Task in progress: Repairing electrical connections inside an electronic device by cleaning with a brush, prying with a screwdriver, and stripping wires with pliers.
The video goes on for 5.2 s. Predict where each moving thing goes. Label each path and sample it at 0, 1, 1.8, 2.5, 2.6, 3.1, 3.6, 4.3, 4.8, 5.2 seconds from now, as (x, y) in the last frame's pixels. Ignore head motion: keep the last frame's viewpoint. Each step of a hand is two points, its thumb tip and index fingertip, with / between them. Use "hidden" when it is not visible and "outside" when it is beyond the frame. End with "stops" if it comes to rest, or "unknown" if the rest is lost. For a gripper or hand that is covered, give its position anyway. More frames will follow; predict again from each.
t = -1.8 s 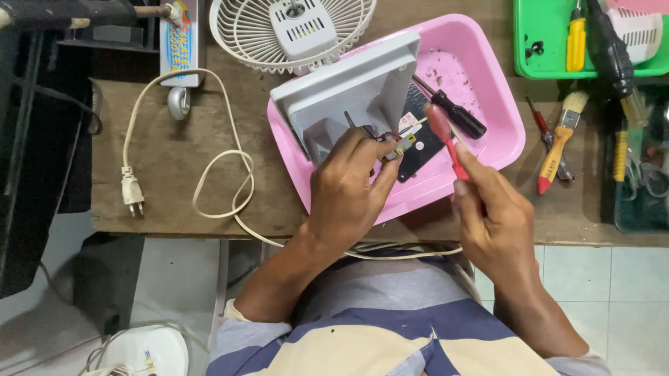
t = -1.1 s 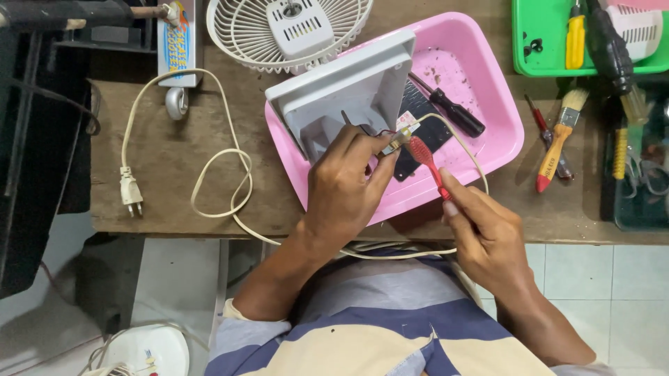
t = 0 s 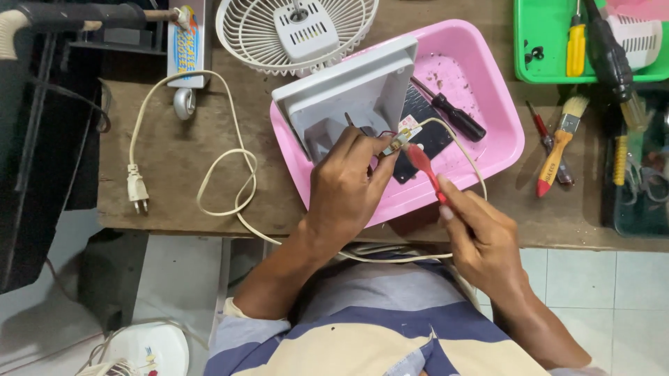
red toothbrush: (433, 179) (433, 182) (447, 158) (449, 146) (447, 146) (446, 144) (434, 160) (428, 164) (444, 144) (451, 148)
small wired fan switch: (396, 144) (396, 142) (398, 155) (391, 161) (391, 160) (393, 162) (398, 157) (397, 149) stops
left hand: (393, 148)/(387, 141) (392, 148)/(386, 140) (395, 165)/(386, 154) (394, 168)/(387, 158) (394, 168)/(387, 158) (393, 168)/(387, 159) (390, 166)/(387, 154) (385, 158)/(388, 143) (392, 157)/(386, 141) (392, 155)/(385, 144)
right hand: (444, 211)/(437, 179) (445, 214)/(438, 184) (498, 167)/(473, 145) (496, 148)/(470, 134) (498, 146)/(472, 132) (493, 148)/(466, 133) (484, 156)/(454, 150) (462, 169)/(447, 155) (477, 150)/(463, 133) (475, 164)/(469, 141)

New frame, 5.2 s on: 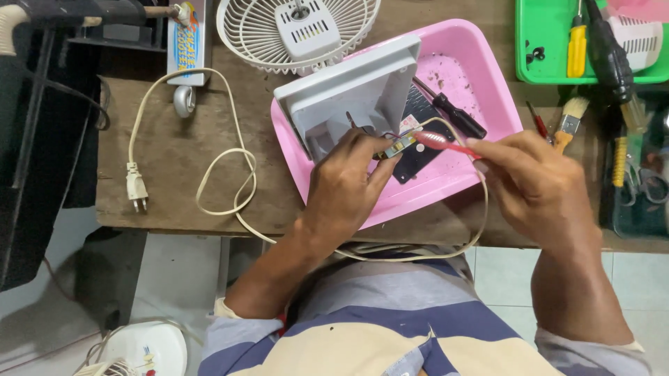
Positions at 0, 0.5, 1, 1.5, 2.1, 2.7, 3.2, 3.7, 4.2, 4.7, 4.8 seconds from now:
red toothbrush: (454, 147) (432, 166) (446, 174) (465, 114) (454, 108) (450, 108) (443, 167) (418, 162) (426, 152) (430, 163) (435, 160)
left hand: (394, 155)/(388, 144) (395, 150)/(384, 148) (394, 151)/(386, 145) (406, 166)/(404, 143) (386, 167)/(413, 154) (394, 171)/(393, 151) (400, 167)/(400, 151) (398, 160)/(396, 149) (397, 160)/(393, 147) stops
right hand: (478, 164)/(472, 141) (439, 186)/(437, 168) (457, 195)/(453, 180) (429, 143)/(423, 153) (420, 144)/(420, 158) (430, 140)/(420, 141) (448, 191)/(435, 189) (424, 181)/(416, 187) (432, 169)/(424, 165) (436, 182)/(431, 175) (442, 182)/(437, 175)

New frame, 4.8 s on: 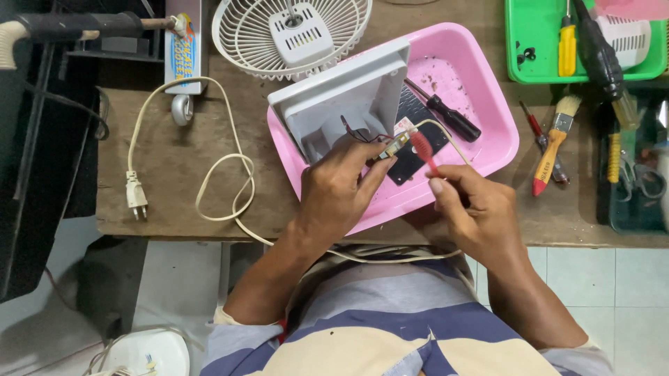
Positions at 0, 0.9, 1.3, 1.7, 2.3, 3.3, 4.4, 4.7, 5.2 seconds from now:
red toothbrush: (430, 161) (431, 149) (437, 143) (433, 137) (414, 146) (414, 164) (423, 167) (421, 160) (446, 135)
left hand: (389, 161)/(383, 148) (387, 160)/(380, 147) (383, 159)/(375, 149) (388, 164)/(384, 150) (386, 163)/(386, 149) (382, 151)/(378, 144) (385, 152)/(382, 138) (381, 154)/(377, 140) (381, 154)/(382, 130)
right hand: (437, 182)/(432, 175) (438, 168)/(433, 158) (445, 162)/(439, 154) (395, 157)/(404, 139) (395, 151)/(411, 158) (424, 184)/(427, 175) (435, 177)/(431, 165) (434, 171)/(428, 157) (454, 158)/(445, 147)

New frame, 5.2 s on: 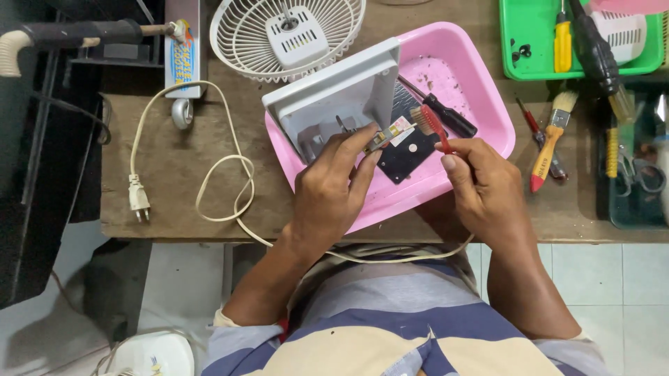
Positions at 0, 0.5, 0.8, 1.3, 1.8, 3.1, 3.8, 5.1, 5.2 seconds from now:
red toothbrush: (440, 133) (409, 122) (430, 115) (430, 115) (394, 134) (449, 120) (449, 124) (435, 152) (435, 152)
small wired fan switch: (384, 137) (369, 139) (358, 134) (358, 139) (361, 142) (391, 141) (390, 149) (378, 158) (378, 158)
left hand: (376, 152)/(375, 128) (363, 156)/(362, 126) (351, 148)/(353, 122) (351, 157)/(351, 142) (352, 155)/(360, 142) (367, 146)/(377, 134) (366, 153)/(377, 139) (371, 164)/(375, 148) (371, 164)/(375, 149)
right hand: (449, 155)/(440, 144) (380, 154)/(384, 136) (399, 142)/(398, 133) (404, 141)/(400, 124) (380, 148)/(383, 140) (412, 138)/(404, 131) (409, 151)/(399, 139) (400, 162)/(390, 152) (399, 162)/(389, 153)

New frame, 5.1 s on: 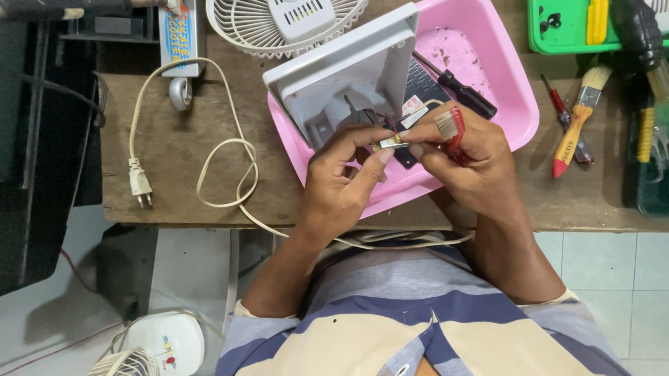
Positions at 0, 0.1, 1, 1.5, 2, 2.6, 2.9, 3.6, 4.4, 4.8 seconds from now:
red toothbrush: (456, 136) (456, 136) (437, 150) (462, 109) (457, 124) (425, 136) (428, 132) (425, 137) (446, 120) (432, 132)
small wired fan switch: (392, 142) (392, 142) (389, 141) (395, 142) (388, 150) (383, 155) (384, 154) (394, 148) (390, 148) (382, 152)
left hand: (385, 149)/(389, 131) (385, 149)/(389, 132) (381, 146)/(387, 129) (383, 149)/(389, 130) (389, 155)/(374, 143) (372, 159)/(371, 153) (375, 156)/(379, 150) (380, 162)/(383, 149) (380, 159)/(382, 144) (386, 158)/(378, 145)
right hand: (415, 146)/(405, 136) (415, 147)/(405, 137) (410, 153)/(402, 135) (415, 140)/(411, 141) (404, 145)/(403, 150) (394, 151)/(396, 154) (399, 150)/(400, 155) (393, 150)/(418, 148) (412, 135)/(405, 144) (400, 147)/(401, 148)

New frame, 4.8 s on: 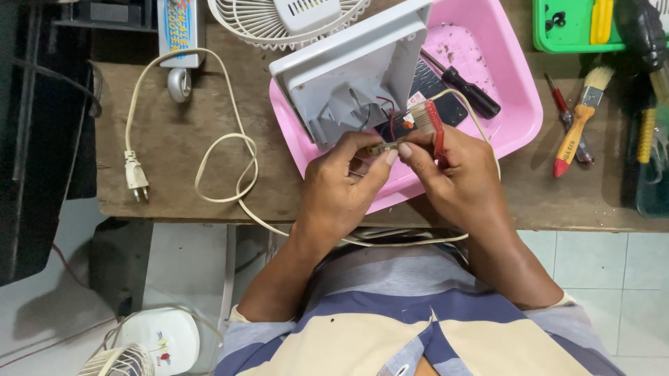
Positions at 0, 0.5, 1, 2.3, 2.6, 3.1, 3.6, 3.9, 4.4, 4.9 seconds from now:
red toothbrush: (437, 128) (426, 131) (446, 122) (415, 164) (417, 152) (419, 149) (440, 141) (428, 136) (423, 111) (444, 86)
small wired fan switch: (386, 147) (385, 149) (393, 145) (388, 137) (386, 137) (381, 137) (387, 130) (376, 114) (372, 104) (395, 111)
left hand: (391, 153)/(382, 141) (375, 149)/(376, 142) (386, 153)/(387, 136) (381, 139)/(382, 140) (381, 140)/(379, 139) (374, 139)/(375, 143) (377, 136)/(374, 126) (376, 120)/(366, 96) (367, 115)/(360, 92) (382, 126)/(379, 104)
right hand: (404, 143)/(405, 144) (398, 147)/(401, 151) (414, 139)/(410, 142) (418, 186)/(424, 174) (422, 171)/(426, 156) (426, 168)/(431, 156) (447, 166)/(449, 150) (437, 159)/(436, 143) (435, 136)/(433, 115) (421, 110)/(422, 100)

